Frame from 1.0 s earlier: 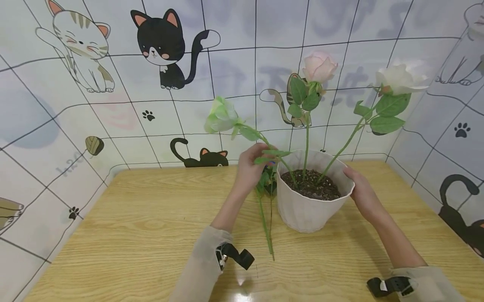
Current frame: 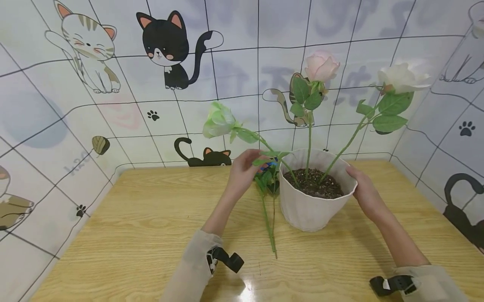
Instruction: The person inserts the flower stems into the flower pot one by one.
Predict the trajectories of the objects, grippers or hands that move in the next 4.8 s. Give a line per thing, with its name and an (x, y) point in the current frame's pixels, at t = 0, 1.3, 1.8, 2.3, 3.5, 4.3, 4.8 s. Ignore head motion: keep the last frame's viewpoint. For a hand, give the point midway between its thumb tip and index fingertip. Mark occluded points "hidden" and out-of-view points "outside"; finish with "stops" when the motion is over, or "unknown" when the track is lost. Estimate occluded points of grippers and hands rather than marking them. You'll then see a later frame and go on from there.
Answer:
bright blue rose with light green leaves: (263, 199) (263, 199) (263, 199) (259, 200) (234, 175) (201, 164) (191, 155)
left hand: (267, 157) (256, 193) (264, 196) (265, 194) (240, 170) (211, 161) (202, 154)

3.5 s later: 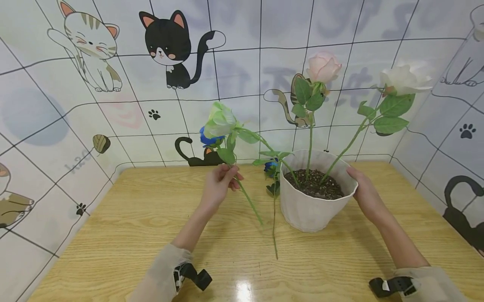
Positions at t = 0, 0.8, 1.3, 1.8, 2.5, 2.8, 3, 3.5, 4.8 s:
bright blue rose with light green leaves: (234, 174) (203, 163) (192, 154) (217, 150) (285, 130) (307, 130) (316, 138) (326, 142) (343, 141)
left hand: (240, 170) (212, 161) (203, 154) (228, 145) (295, 131) (316, 131) (325, 136) (336, 146) (344, 151)

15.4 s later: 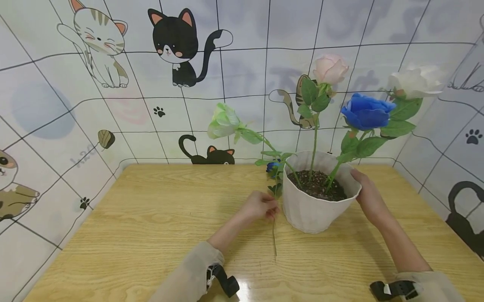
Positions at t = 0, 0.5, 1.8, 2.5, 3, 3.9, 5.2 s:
dark blue rose with dark leaves: (275, 200) (272, 193) (223, 165) (196, 146) (198, 135) (288, 133) (319, 132)
left hand: (281, 205) (277, 197) (229, 167) (207, 151) (213, 141) (294, 145) (327, 136)

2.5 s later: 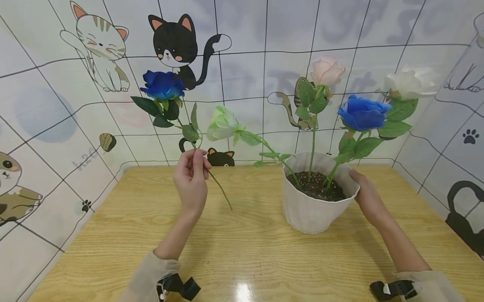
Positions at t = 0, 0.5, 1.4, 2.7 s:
dark blue rose with dark leaves: (194, 148) (197, 137) (281, 134) (313, 134)
left hand: (207, 153) (212, 143) (291, 146) (324, 137)

